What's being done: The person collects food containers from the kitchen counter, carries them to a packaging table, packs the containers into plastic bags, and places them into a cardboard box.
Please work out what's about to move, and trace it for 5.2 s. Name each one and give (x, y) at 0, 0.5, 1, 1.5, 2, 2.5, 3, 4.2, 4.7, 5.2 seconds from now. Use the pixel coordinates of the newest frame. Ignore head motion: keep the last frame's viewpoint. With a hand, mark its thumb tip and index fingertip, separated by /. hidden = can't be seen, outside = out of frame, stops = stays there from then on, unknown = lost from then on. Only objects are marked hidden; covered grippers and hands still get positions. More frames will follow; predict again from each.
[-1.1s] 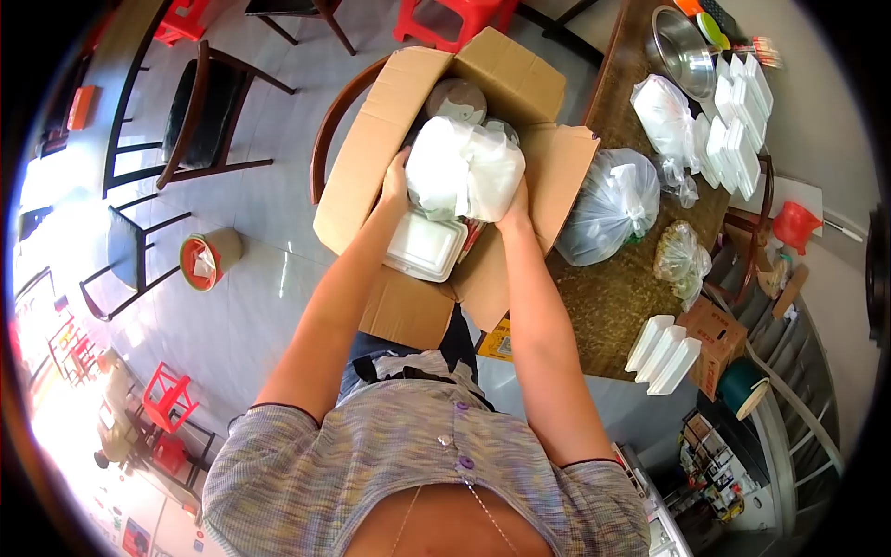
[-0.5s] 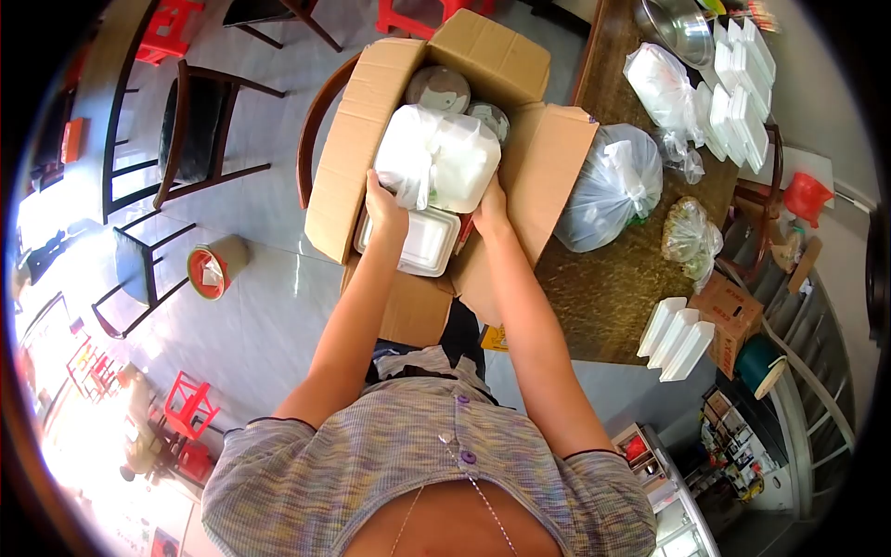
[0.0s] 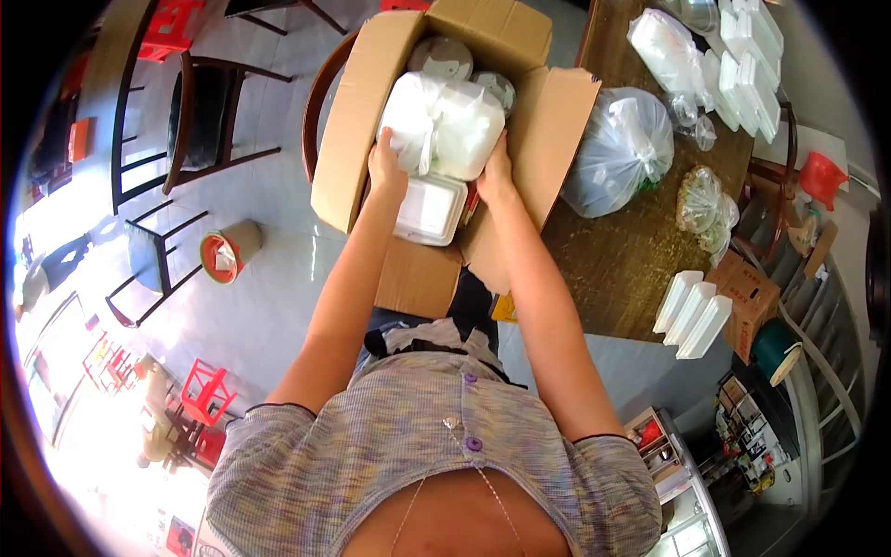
stack of white foam clamshell containers: (427, 209) (410, 201) (411, 203) (411, 205) (410, 204) (416, 253) (575, 296) (579, 271) stops
stack of white foam clamshell containers: (699, 320) (699, 320) (699, 320) (699, 320) (699, 320) (699, 320) (699, 320) (694, 316) (698, 365) (660, 349)
left hand: (385, 128)/(395, 131) (387, 220)/(373, 211) (388, 212)/(375, 213) (409, 196)/(369, 179) (416, 191)/(371, 176) (411, 268)/(379, 234) (600, 311)/(593, 261) (705, 331)/(689, 292) (714, 383)/(708, 348) (682, 364)/(674, 326)
right hand: (503, 128)/(484, 120) (459, 182)/(456, 189) (426, 188)/(441, 152) (445, 183)/(451, 177) (439, 195)/(448, 177) (495, 264)/(482, 225) (646, 327)/(630, 294) (717, 324)/(705, 309) (697, 384)/(694, 355) (658, 405)/(647, 372)

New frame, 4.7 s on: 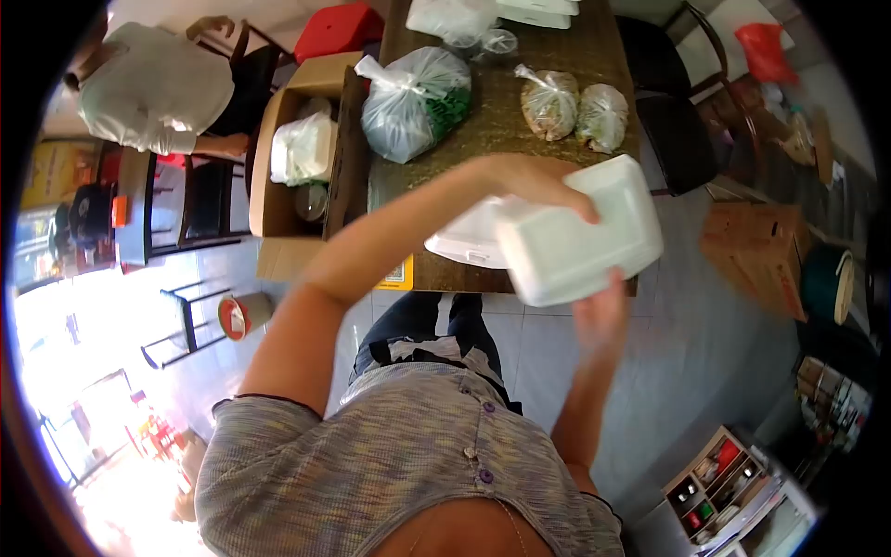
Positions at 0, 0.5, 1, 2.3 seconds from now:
stack of white foam clamshell containers: (471, 237) (471, 237) (471, 237) (475, 272)
stack of white foam clamshell containers: (581, 231) (496, 228) (503, 226) (503, 231)
left hand: (593, 222)/(588, 205) (512, 219)/(518, 201) (525, 223)/(525, 187) (457, 188)/(463, 180)
right hand: (615, 267)/(604, 242) (509, 292)/(509, 271) (551, 308)/(549, 294) (579, 254)/(573, 230)

